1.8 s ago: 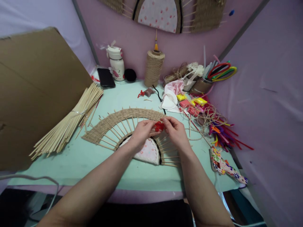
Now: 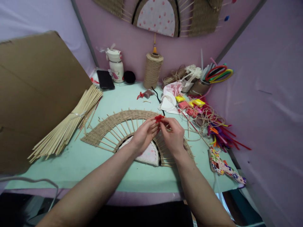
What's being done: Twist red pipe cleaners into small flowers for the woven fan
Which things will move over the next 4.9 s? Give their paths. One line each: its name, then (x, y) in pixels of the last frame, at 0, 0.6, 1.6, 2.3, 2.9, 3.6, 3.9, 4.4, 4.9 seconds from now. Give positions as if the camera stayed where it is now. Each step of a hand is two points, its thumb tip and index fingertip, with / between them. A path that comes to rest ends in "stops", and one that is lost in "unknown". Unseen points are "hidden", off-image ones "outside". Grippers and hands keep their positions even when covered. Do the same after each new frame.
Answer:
red pipe cleaner flower: (159, 118) (156, 123) (155, 125) (154, 127) (156, 125) (158, 124) (158, 126) (159, 127) (161, 128)
left hand: (157, 121)/(159, 117) (157, 124)/(158, 123) (157, 123)/(157, 125) (157, 124)/(155, 127) (157, 124)/(157, 126) (160, 125)/(158, 125) (160, 127)/(159, 127) (162, 129)/(160, 126) (161, 128)/(161, 125)
right hand: (162, 123)/(160, 121) (160, 126)/(159, 125) (158, 127)/(157, 127) (158, 128)/(155, 127) (157, 127)/(157, 128) (159, 127)/(159, 128) (161, 124)/(161, 125) (163, 125)/(162, 128) (164, 126)/(166, 130)

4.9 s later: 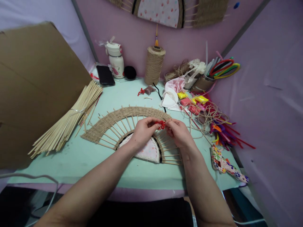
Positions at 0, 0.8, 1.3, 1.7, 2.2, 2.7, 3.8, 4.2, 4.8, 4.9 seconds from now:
red pipe cleaner flower: (162, 125) (158, 123) (161, 128) (163, 119) (158, 120) stops
left hand: (162, 125)/(162, 122) (161, 125)/(160, 123) (158, 128)/(162, 128) (157, 121)/(156, 114) (158, 119)/(158, 116) (158, 120)/(157, 119) (159, 122)/(159, 120) (158, 121)/(159, 116) stops
right hand: (165, 123)/(167, 127) (163, 125)/(159, 125) (162, 128)/(161, 131) (163, 120)/(164, 123) (160, 121)/(159, 124) (164, 120)/(160, 115) (160, 121)/(158, 123) (160, 121)/(159, 121) (161, 121)/(158, 119) (162, 122)/(158, 119)

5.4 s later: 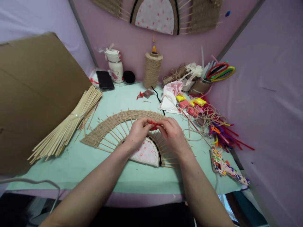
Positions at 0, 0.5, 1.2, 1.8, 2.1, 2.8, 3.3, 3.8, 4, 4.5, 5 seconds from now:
right hand: (158, 126)/(156, 125) (158, 125)/(158, 129) (158, 125)/(164, 130) (158, 125)/(157, 127) (159, 124)/(157, 125) (159, 127)/(154, 125) (158, 127)/(158, 131) (158, 124)/(158, 124) (157, 125)/(157, 126) (158, 127)/(158, 129) (158, 127)/(156, 126)

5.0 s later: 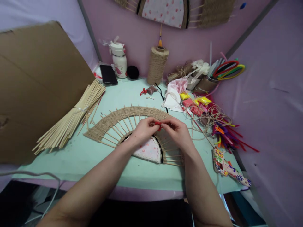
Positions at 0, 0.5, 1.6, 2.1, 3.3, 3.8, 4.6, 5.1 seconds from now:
left hand: (161, 126)/(161, 124) (162, 124)/(161, 122) (158, 121)/(163, 120) (157, 122)/(162, 120) (159, 123)/(159, 120) (159, 124)/(159, 121) (158, 125)/(159, 114) (163, 124)/(161, 121)
right hand: (162, 124)/(159, 123) (164, 122)/(164, 124) (164, 123)/(163, 126) (163, 122)/(164, 124) (164, 121)/(164, 126) (162, 122)/(162, 126) (166, 118)/(164, 116) (165, 120)/(165, 122)

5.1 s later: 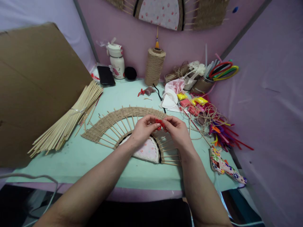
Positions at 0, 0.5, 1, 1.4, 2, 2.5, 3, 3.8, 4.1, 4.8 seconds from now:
left hand: (161, 124)/(159, 121) (163, 125)/(161, 123) (165, 127)/(162, 125) (164, 125)/(161, 121) (162, 125)/(161, 123) (161, 121)/(158, 121) (160, 120)/(157, 119) (160, 124)/(153, 119) (161, 122)/(153, 119) (161, 121)/(159, 121)
right hand: (162, 120)/(163, 122) (165, 119)/(165, 122) (164, 122)/(164, 124) (162, 121)/(164, 122) (160, 122)/(161, 122) (162, 120)/(162, 122) (163, 119)/(163, 121) (160, 122)/(158, 115) (162, 121)/(158, 114) (162, 120)/(162, 118)

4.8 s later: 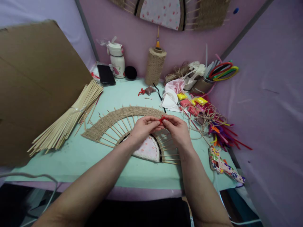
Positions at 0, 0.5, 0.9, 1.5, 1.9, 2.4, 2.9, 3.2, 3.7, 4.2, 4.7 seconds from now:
red pipe cleaner flower: (162, 119) (159, 124) (159, 124) (159, 124) (158, 129) (161, 123) (160, 123) (158, 123) (157, 124) (159, 119) (157, 119)
left hand: (162, 121)/(160, 121) (159, 121)/(157, 123) (159, 120)/(157, 124) (157, 120)/(157, 122) (159, 126)/(161, 129) (159, 119)/(157, 118) (158, 121)/(156, 122) (157, 117)/(157, 122) (159, 121)/(157, 124) (159, 120)/(157, 117) (157, 120)/(157, 120)
right hand: (163, 120)/(162, 118) (160, 124)/(158, 122) (158, 123)/(159, 122) (159, 123)/(158, 123) (157, 129)/(157, 130) (161, 121)/(160, 122) (162, 119)/(162, 121) (161, 120)/(160, 121) (160, 122)/(157, 123) (163, 118)/(159, 117) (160, 120)/(160, 117)

